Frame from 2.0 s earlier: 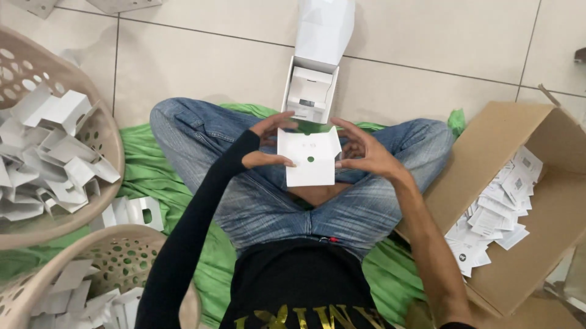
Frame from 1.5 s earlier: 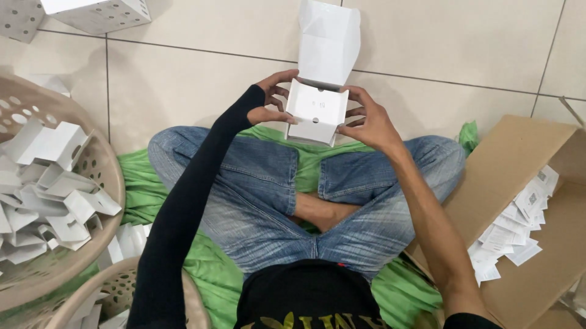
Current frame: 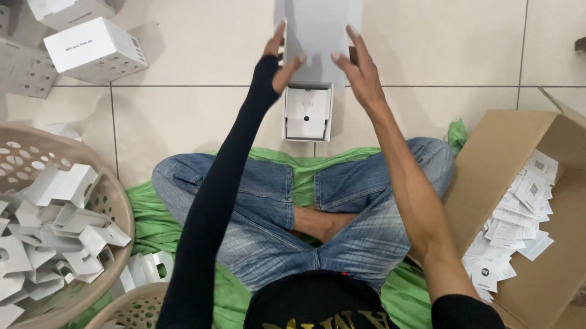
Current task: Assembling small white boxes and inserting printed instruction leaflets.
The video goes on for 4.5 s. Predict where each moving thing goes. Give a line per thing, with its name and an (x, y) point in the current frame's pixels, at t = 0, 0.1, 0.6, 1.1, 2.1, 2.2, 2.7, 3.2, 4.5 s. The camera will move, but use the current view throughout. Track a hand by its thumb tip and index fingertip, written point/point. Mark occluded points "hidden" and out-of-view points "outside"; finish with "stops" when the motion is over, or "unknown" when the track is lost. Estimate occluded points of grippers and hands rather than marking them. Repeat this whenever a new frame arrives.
white product box: (308, 111) (311, 101) (320, 97) (322, 97) (337, 98) (337, 99) (336, 102) (336, 100) (341, 96)
left hand: (304, 60)/(280, 23) (298, 89)/(291, 53) (297, 97)/(304, 55) (306, 87)/(304, 48) (322, 121)/(309, 91) (321, 125)/(306, 94) (315, 132)/(304, 94) (321, 132)/(305, 94) (319, 132)/(309, 96)
right hand: (335, 57)/(350, 28) (335, 83)/(334, 60) (342, 91)/(341, 64) (348, 83)/(343, 61) (351, 121)/(359, 101) (350, 123)/(355, 104) (346, 142)/(361, 92) (343, 141)/(362, 91) (351, 131)/(372, 83)

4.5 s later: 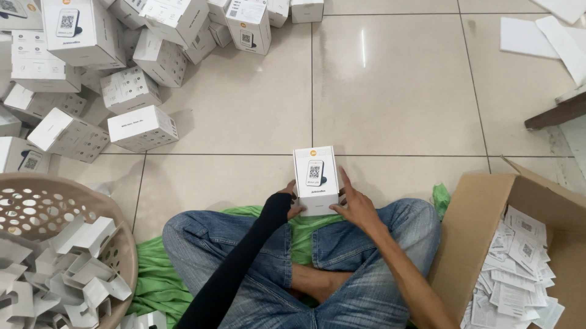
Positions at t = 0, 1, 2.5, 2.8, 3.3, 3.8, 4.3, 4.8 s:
white product box: (142, 128) (100, 159) (289, 206) (306, 216) (307, 208) (318, 212) (309, 217) (309, 217)
bunch of printed leaflets: hidden hidden hidden hidden hidden (531, 245) (481, 273) (383, 307)
left hand: (304, 210)/(293, 181) (143, 186)/(151, 152) (283, 212)/(264, 178) (304, 258)/(309, 221) (306, 148)/(304, 134) (365, 203)/(387, 169) (485, 288)/(495, 251) (397, 312)/(401, 300)
right hand: (331, 207)/(343, 168) (264, 220)/(263, 196) (305, 225)/(312, 185) (330, 229)/(325, 196) (314, 263)/(311, 243) (525, 257)/(545, 236) (519, 283)/(527, 275) (461, 309)/(467, 290)

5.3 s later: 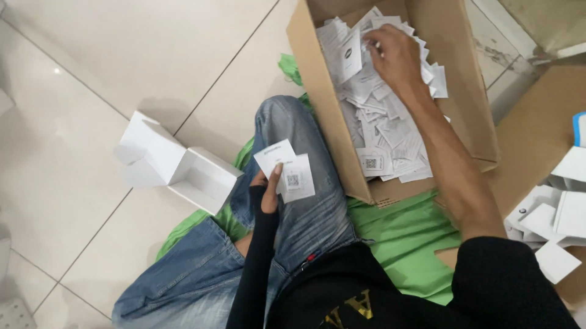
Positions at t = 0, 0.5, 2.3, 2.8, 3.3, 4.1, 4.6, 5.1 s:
bunch of printed leaflets: (286, 170) (224, 197) (209, 208) (209, 208) (209, 208) hidden hidden hidden
white slotted cardboard insert: outside outside outside (236, 316) (225, 275) (200, 181) (207, 192) (207, 192)
left hand: (279, 168)/(282, 163) (219, 199)/(207, 192) outside outside (190, 305)/(187, 288) (181, 275)/(169, 274) outside outside
right hand: (371, 47)/(367, 39) (209, 208)/(194, 196) outside (251, 321)/(234, 321) (206, 293)/(176, 278) (176, 233)/(162, 236) outside outside

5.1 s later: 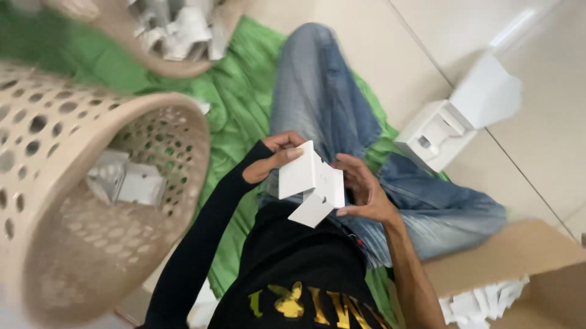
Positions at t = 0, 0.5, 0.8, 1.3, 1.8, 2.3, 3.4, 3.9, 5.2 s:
white product box: (436, 136) (436, 136) (436, 136) (436, 136) (436, 136) (493, 154) (479, 154) (464, 159) (495, 148)
white cardboard insert with round hole: (311, 184) (465, 176) (500, 138) (498, 124) (482, 131) (502, 168) hidden hidden hidden
left hand: (300, 153)/(309, 154) (448, 168)/(470, 133) (478, 135)/(510, 101) (471, 128)/(504, 96) (479, 110)/(471, 72) (517, 144)/(534, 110) (499, 143)/(509, 114) (491, 127)/(484, 110) (483, 153)/(530, 119)
right hand: (341, 216)/(342, 155) (483, 207)/(506, 171) (513, 165)/(537, 135) (502, 149)/(536, 120) (519, 137)/(548, 126) (543, 158)/(568, 143) (502, 168)/(548, 152) (531, 160)/(553, 146) (510, 175)/(565, 148)

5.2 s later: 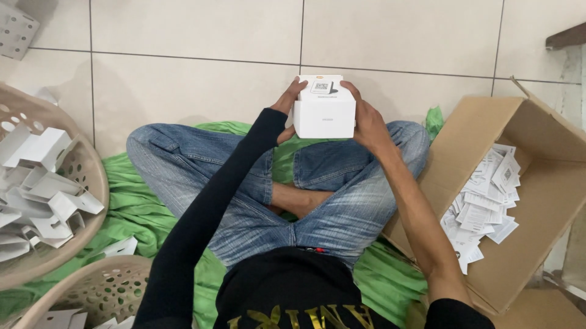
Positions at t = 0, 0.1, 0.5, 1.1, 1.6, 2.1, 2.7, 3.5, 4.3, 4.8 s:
white product box: (324, 108) (322, 110) (317, 104) (317, 105) (331, 97) (343, 48) hidden hidden hidden hidden
white product box: (16, 32) (16, 32) (16, 32) (16, 32) (16, 32) (16, 32) (16, 32) outside (281, 144) (299, 148)
left hand: (304, 125)/(302, 81) (299, 128)/(300, 84) (307, 109)/(290, 82) (305, 140)/(293, 117) (304, 125)/(300, 113) (316, 71)/(313, 72) (276, 157)/(281, 131) (17, 41)/outside (277, 171)/(289, 147) (279, 133)/(284, 122)
right hand: (339, 125)/(345, 81) (340, 128)/(346, 85) (326, 101)/(341, 70) (333, 143)/(342, 119) (342, 139)/(349, 126) (336, 142)/(322, 133) (309, 153)/(304, 147) (123, 173)/(112, 155) (317, 136)/(311, 129) (327, 145)/(323, 134)

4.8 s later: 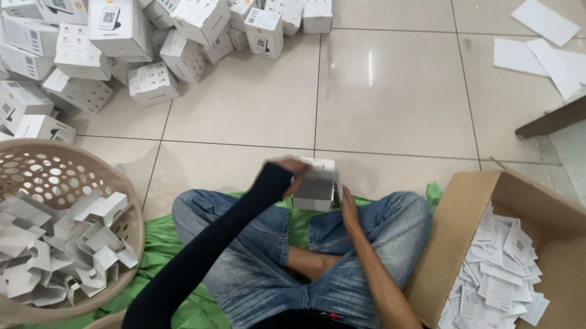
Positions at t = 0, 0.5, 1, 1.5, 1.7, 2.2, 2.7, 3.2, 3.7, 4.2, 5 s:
white product box: (316, 187) (310, 175) (314, 183) stops
bunch of printed leaflets: hidden hidden (463, 202) (455, 230) (398, 252) (328, 230) (308, 210) (323, 182) (315, 189) (315, 189) hidden
white slotted cardboard insert: hidden hidden hidden hidden hidden hidden hidden hidden (24, 273) (258, 220) (310, 181)
left hand: (301, 171)/(305, 162) (313, 176)/(314, 151) (384, 188)/(394, 161) (469, 226)/(479, 205) (453, 254)/(448, 247) (364, 223)/(362, 225) (319, 200)/(318, 191) (284, 185)/(265, 159) (95, 267)/(64, 270) (253, 215)/(254, 203) (308, 178)/(309, 172)
right hand: (338, 187)/(334, 179) (329, 204)/(332, 185) (486, 223)/(499, 205) (507, 242)/(505, 236) (507, 239)/(500, 230) (487, 230)/(487, 224) (362, 208)/(362, 196) (294, 170)/(290, 164) (91, 239)/(79, 236) (308, 212)/(309, 200) (327, 177)/(323, 170)

